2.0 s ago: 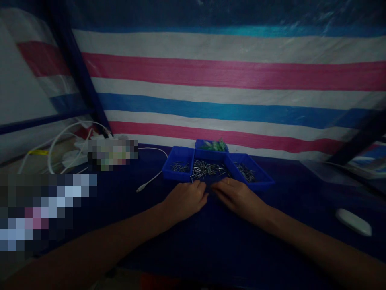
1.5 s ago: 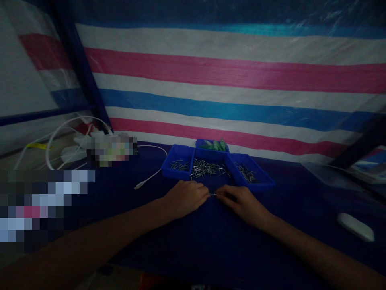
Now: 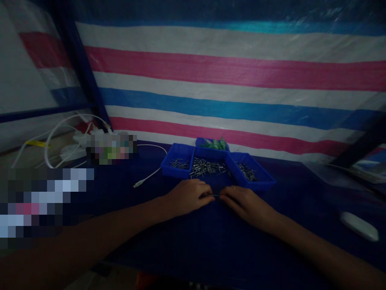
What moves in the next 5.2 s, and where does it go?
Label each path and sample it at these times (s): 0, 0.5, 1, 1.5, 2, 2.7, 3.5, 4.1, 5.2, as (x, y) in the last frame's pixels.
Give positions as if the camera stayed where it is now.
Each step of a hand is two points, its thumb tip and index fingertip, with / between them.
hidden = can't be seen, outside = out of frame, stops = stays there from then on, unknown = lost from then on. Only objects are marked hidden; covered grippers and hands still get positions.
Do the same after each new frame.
left hand: (213, 199)/(210, 197) (210, 197)/(208, 197) (212, 194)/(211, 195) (208, 196)/(209, 197) (219, 197)/(221, 195) (213, 198)/(211, 198) (211, 191)/(210, 191) (208, 192)/(207, 191) (203, 190)/(200, 188)
right hand: (222, 197)/(220, 201) (223, 193)/(223, 199) (221, 198)/(221, 202) (225, 194)/(219, 195) (220, 198)/(221, 205) (222, 199)/(219, 200) (224, 197)/(222, 199) (229, 193)/(224, 193) (215, 197)/(210, 179)

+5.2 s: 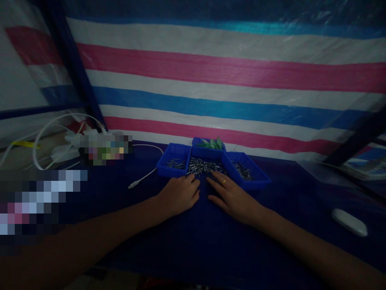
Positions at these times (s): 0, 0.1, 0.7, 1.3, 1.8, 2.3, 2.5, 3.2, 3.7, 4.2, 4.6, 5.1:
small metal pin: hidden hidden hidden (212, 187) (209, 197) (211, 195) (211, 195) (213, 198) (213, 200) (212, 198) stops
left hand: (198, 190)/(196, 188) (198, 190)/(197, 188) (198, 191)/(196, 189) (205, 198)/(203, 195) (204, 198)/(200, 198) (208, 199)/(208, 196) (210, 199)/(209, 197) (211, 202)/(207, 200) (212, 203)/(207, 201) (204, 200)/(200, 202) (204, 198)/(201, 200) (205, 196)/(202, 198)
right hand: (211, 197)/(206, 179) (210, 198)/(206, 177) (210, 196)/(207, 179) (220, 197)/(214, 199) (221, 201)/(211, 198) (220, 198)/(217, 200) (220, 200)/(218, 202) (218, 204)/(214, 200) (218, 203)/(216, 205) (219, 201)/(218, 203) stops

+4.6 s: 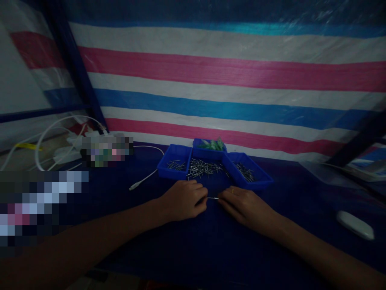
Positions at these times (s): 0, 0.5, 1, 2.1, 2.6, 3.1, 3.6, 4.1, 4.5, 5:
left hand: (205, 200)/(202, 202) (206, 198)/(203, 200) (206, 199)/(202, 200) (208, 196)/(202, 199) (208, 196)/(202, 198) (207, 198)/(202, 198) (207, 199)/(201, 199) (212, 200)/(210, 198) (215, 206)/(218, 204) (209, 201)/(210, 200)

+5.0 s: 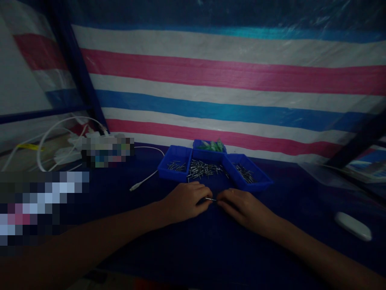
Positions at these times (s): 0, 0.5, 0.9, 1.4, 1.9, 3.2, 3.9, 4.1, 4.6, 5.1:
left hand: (210, 202)/(210, 200) (209, 199)/(206, 200) (207, 199)/(202, 201) (207, 199)/(202, 203) (206, 201)/(203, 202) (213, 209)/(211, 206) (206, 204)/(203, 205) stops
right hand: (220, 204)/(216, 204) (222, 200)/(220, 202) (223, 200)/(222, 203) (222, 201)/(222, 204) (223, 201)/(223, 205) (219, 206)/(217, 206) (221, 202)/(219, 203) (221, 202)/(221, 203) (222, 202)/(223, 205) (224, 203)/(224, 206)

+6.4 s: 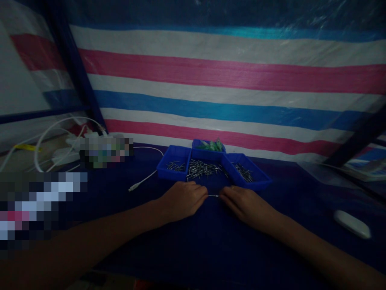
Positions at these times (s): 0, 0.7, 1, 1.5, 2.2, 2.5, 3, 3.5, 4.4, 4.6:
small metal pin: (213, 196) (214, 194) (221, 186) hidden hidden hidden hidden hidden hidden hidden
left hand: (206, 197)/(202, 199) (206, 195)/(204, 196) (207, 196)/(206, 196) (200, 194)/(198, 192) (199, 191)/(196, 187) (199, 191)/(195, 189) (200, 195)/(197, 195) (198, 195)/(196, 194) (210, 209)/(207, 205) (210, 207)/(208, 205)
right hand: (222, 197)/(222, 202) (222, 197)/(222, 201) (231, 187)/(230, 191) (244, 173)/(242, 172) (224, 215)/(216, 209) (223, 219)/(215, 216) (222, 219)/(217, 217) (222, 218)/(216, 215) (219, 208)/(218, 210) (219, 209)/(218, 211)

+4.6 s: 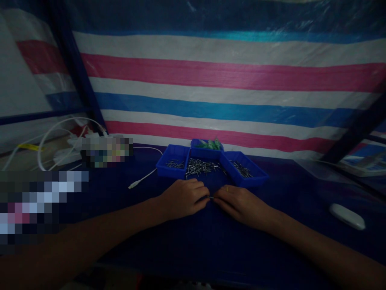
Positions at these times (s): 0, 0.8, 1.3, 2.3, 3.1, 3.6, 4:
left hand: (208, 200)/(205, 199) (210, 198)/(205, 197) (209, 199)/(205, 198) (213, 204)/(216, 203) (210, 201)/(209, 201) (209, 200)/(207, 199) (206, 200)/(205, 200)

